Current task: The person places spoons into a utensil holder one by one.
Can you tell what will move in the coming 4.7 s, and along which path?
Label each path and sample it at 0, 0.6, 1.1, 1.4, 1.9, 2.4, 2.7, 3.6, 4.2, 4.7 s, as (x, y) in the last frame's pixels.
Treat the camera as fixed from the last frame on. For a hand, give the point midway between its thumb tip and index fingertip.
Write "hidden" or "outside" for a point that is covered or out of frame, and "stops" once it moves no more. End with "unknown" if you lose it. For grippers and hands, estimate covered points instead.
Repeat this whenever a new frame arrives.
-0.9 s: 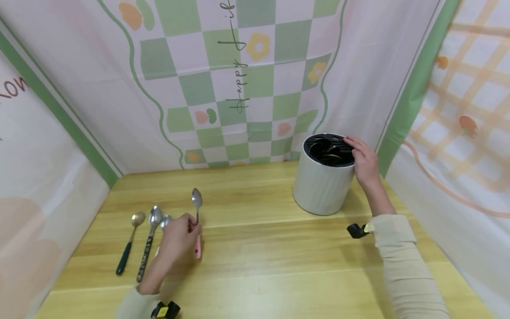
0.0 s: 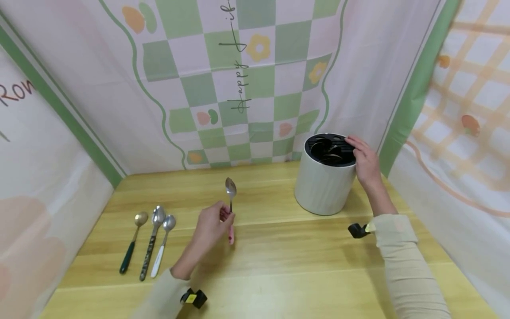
pink-handled spoon: (231, 211) (244, 200) (256, 190) (261, 185) (272, 177) (287, 161) (295, 152) (316, 128) (319, 139) (319, 143)
left hand: (243, 215) (257, 205) (269, 196) (274, 191) (285, 181) (300, 166) (308, 156) (329, 132) (333, 140) (332, 141)

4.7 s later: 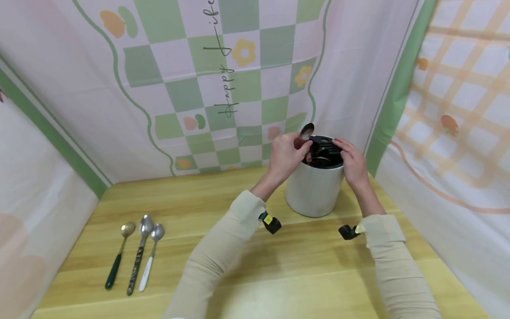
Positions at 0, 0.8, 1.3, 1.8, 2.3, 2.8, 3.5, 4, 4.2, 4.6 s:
left hand: (319, 143) (305, 156) (283, 171) (270, 184) (251, 198) (233, 210) (201, 226) (172, 244) (164, 257) (163, 258)

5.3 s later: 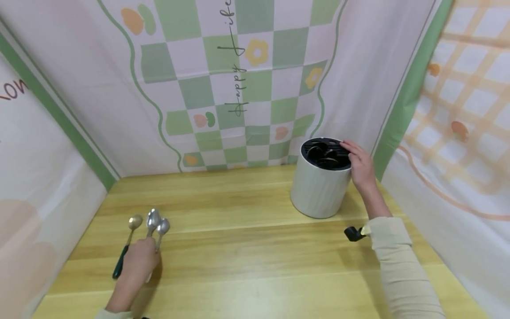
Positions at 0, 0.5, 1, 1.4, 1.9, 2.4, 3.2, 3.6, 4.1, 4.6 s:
white-handled spoon: (158, 249) (168, 247) (190, 233) (202, 228) (207, 223) (215, 223) (225, 220) (241, 215) (261, 200) (273, 186)
left hand: (165, 256) (177, 252) (196, 237) (206, 231) (213, 227) (223, 224) (234, 220) (248, 215) (270, 203) (283, 189)

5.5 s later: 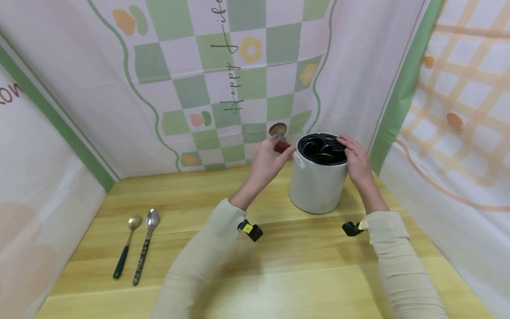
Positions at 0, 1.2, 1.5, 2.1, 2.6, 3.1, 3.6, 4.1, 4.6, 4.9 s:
white-handled spoon: (289, 147) (308, 141) hidden hidden hidden hidden hidden hidden hidden hidden
left hand: (304, 148) (322, 139) (322, 141) (317, 154) (287, 173) (255, 191) (227, 206) (187, 221) (168, 232) (165, 235)

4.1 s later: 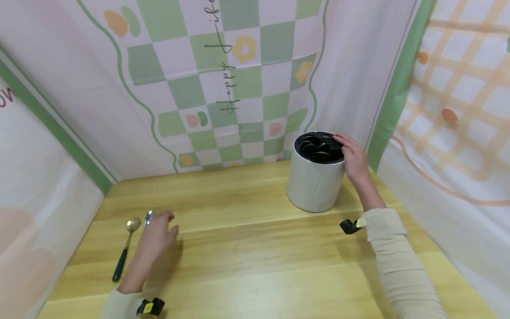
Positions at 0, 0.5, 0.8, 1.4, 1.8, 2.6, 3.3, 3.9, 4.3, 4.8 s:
spoon with black patterned handle: (148, 220) (148, 220) (148, 220) (144, 247) (145, 248) (166, 230) (199, 213) (228, 192) (249, 172) (269, 151)
left hand: (185, 222) (166, 234) (163, 236) (156, 248) (156, 249) (178, 232) (211, 217) (241, 198) (261, 178) (282, 156)

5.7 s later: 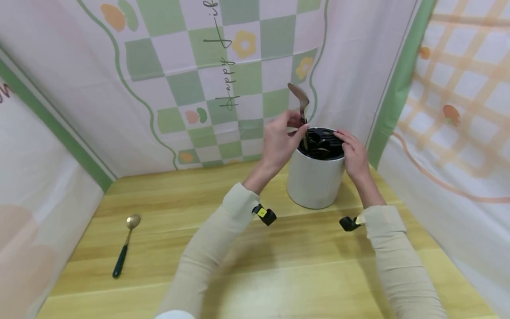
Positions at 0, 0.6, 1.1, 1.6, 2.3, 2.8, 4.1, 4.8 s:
spoon with black patterned handle: (304, 118) (307, 130) (309, 145) stops
left hand: (316, 122) (322, 136) (316, 140) (287, 157) (246, 186) (222, 201) (150, 235) (135, 251)

